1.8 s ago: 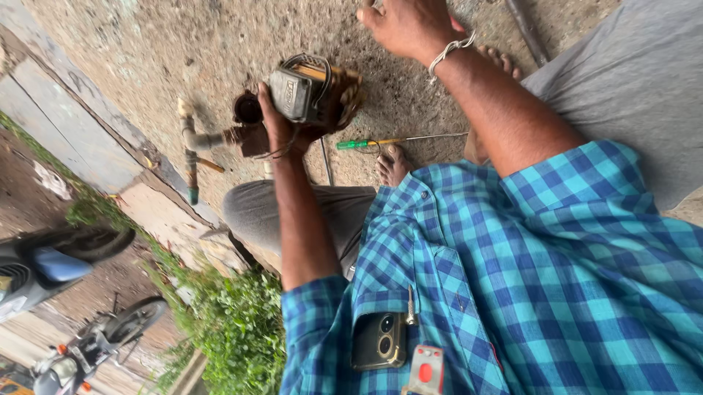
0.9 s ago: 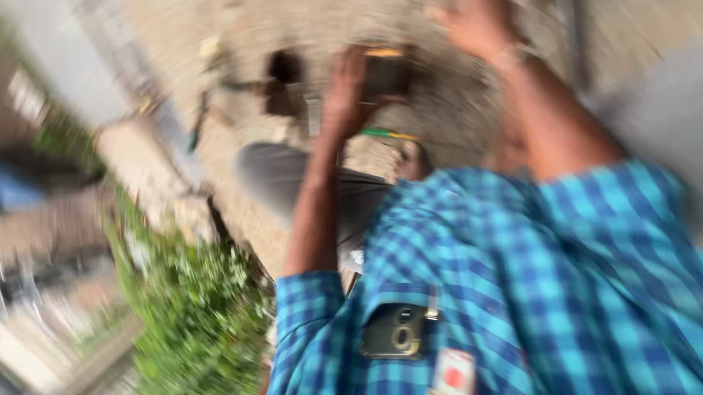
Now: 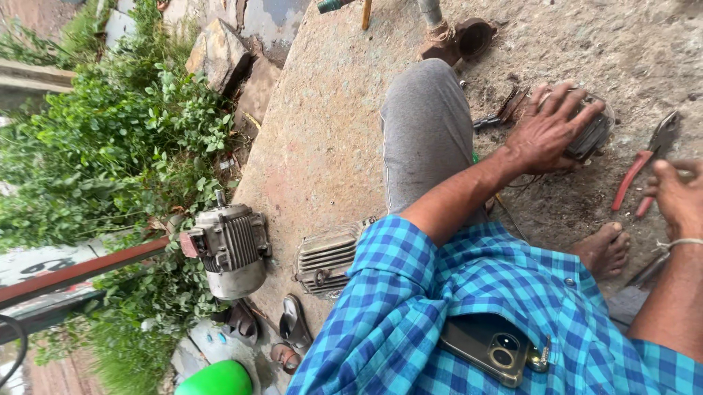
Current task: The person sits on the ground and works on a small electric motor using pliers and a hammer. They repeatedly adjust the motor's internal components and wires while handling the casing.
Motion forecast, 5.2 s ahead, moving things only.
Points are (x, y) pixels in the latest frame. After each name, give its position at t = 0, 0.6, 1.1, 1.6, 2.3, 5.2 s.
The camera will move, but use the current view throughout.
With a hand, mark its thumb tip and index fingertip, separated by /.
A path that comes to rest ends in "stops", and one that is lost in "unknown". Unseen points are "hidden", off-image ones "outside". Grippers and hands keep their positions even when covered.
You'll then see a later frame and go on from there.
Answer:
small rusty electric pump motor: (560, 123) (546, 120) (546, 119) (545, 128) (551, 135) (553, 146)
metal-handled hammer: (652, 267) (660, 251) (671, 240) (655, 227) (623, 258) (619, 220)
left hand: (578, 171)/(602, 102) (574, 140)/(603, 102) (571, 151)/(610, 103) (576, 136)/(610, 112) (567, 160)/(601, 112) (550, 160)/(568, 138)
right hand: (660, 162)/(671, 162) (684, 206)/(679, 218) outside/(688, 206) (686, 211)/(661, 210) (649, 212)/(652, 223) (600, 220)/(597, 225)

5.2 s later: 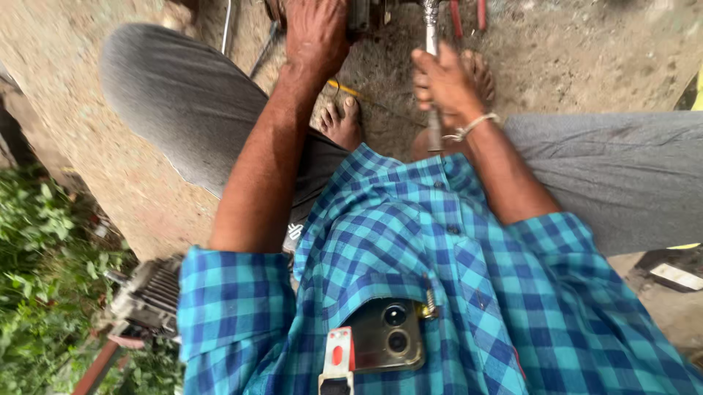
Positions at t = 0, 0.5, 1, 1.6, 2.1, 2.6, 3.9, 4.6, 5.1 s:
small rusty electric pump motor: (335, 13) (333, 12) (331, 12) (332, 9) (335, 9) hidden (326, 2) (322, 7) (318, 10)
metal-handled hammer: (433, 49) (489, 57) (546, 33) (529, 22) (501, 23) (457, 34) (539, 32) stops
red-handled pliers: (469, 13) (469, 13) (469, 13) (469, 13) (469, 13) (469, 13) outside (428, 20) (394, 23)
right hand: (421, 60)/(423, 65) (488, 30)/(469, 47) outside/(541, 13) outside/(500, 27) (483, 13)/(477, 26) (446, 32)/(446, 39) (448, 7)/outside (420, 30)/(419, 29) (389, 51)/(400, 24)

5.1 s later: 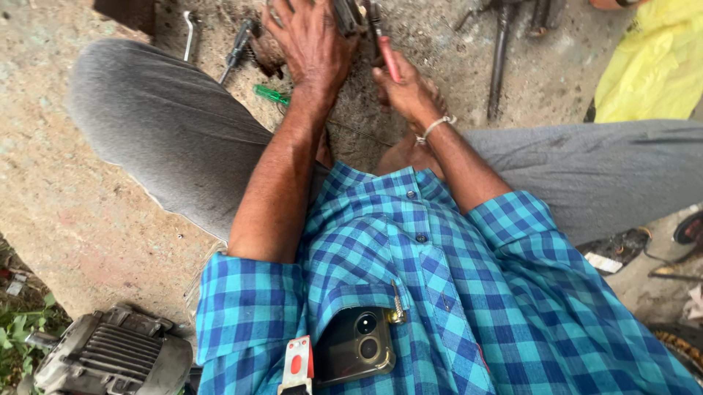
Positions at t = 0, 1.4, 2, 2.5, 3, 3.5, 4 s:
small rusty electric pump motor: (310, 30) (318, 34) (325, 34) (316, 34) (317, 37) (317, 35) hidden
red-handled pliers: (382, 46) (388, 55) (394, 55) (389, 60) (387, 60) (392, 58) (410, 69)
left hand: (355, 27)/outside (334, 37)/(340, 1) (336, 38)/(341, 16) (336, 36)/outside (337, 36)/outside (329, 40)/outside (338, 46)/outside
right hand: (375, 73)/(384, 49) (386, 79)/(385, 70) (391, 80)/(394, 78) (392, 88)/(397, 60) (392, 84)/(398, 57) (390, 90)/(392, 63) (394, 84)/(397, 95)

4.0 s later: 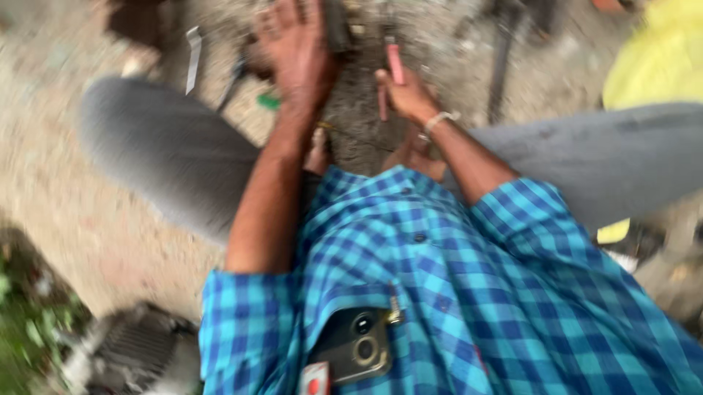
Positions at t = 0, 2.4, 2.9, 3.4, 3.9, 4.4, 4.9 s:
small rusty electric pump motor: hidden (375, 4) outside outside (335, 26) (391, 42) (391, 42)
red-handled pliers: (391, 57) (393, 71) (393, 71) (393, 71) (393, 71) (393, 71) (383, 68)
small metal pin: hidden hidden hidden outside (493, 17) (468, 56) hidden
left hand: (319, 42)/outside (334, 33)/outside (344, 21)/outside (358, 29)/outside (322, 24)/outside (329, 32)/(369, 34) (264, 34)/(286, 41)

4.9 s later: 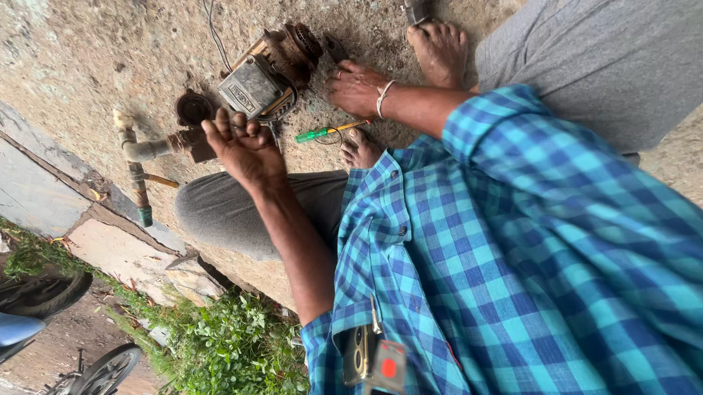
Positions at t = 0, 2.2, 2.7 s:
small rusty electric pump motor: (267, 77) (248, 76) (230, 67)
red-handled pliers: (336, 55) (387, 60) (387, 60)
left hand: (203, 127)/(222, 117) (202, 55)/(199, 71) (156, 56)/(188, 66)
right hand: (339, 103)/(333, 96) (308, 18)/(322, 27) (299, 3)/(295, 7)

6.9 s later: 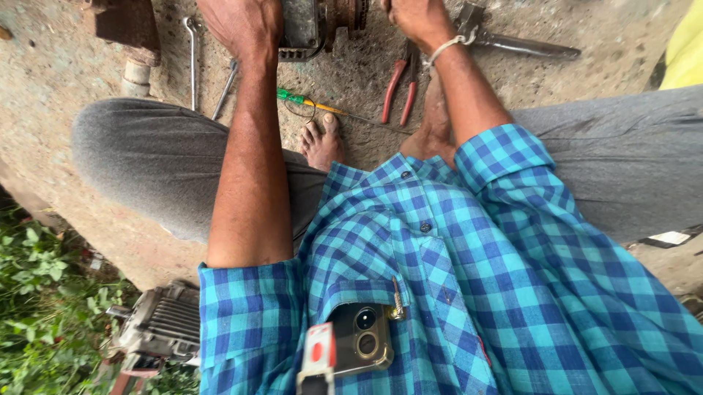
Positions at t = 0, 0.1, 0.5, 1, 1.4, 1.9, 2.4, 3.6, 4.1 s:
small rusty electric pump motor: hidden hidden outside (276, 0) (279, 2) (281, 2) outside (278, 5) (238, 4)
right hand: (381, 2)/(380, 7) (373, 15)/(373, 5) outside outside outside outside outside outside outside

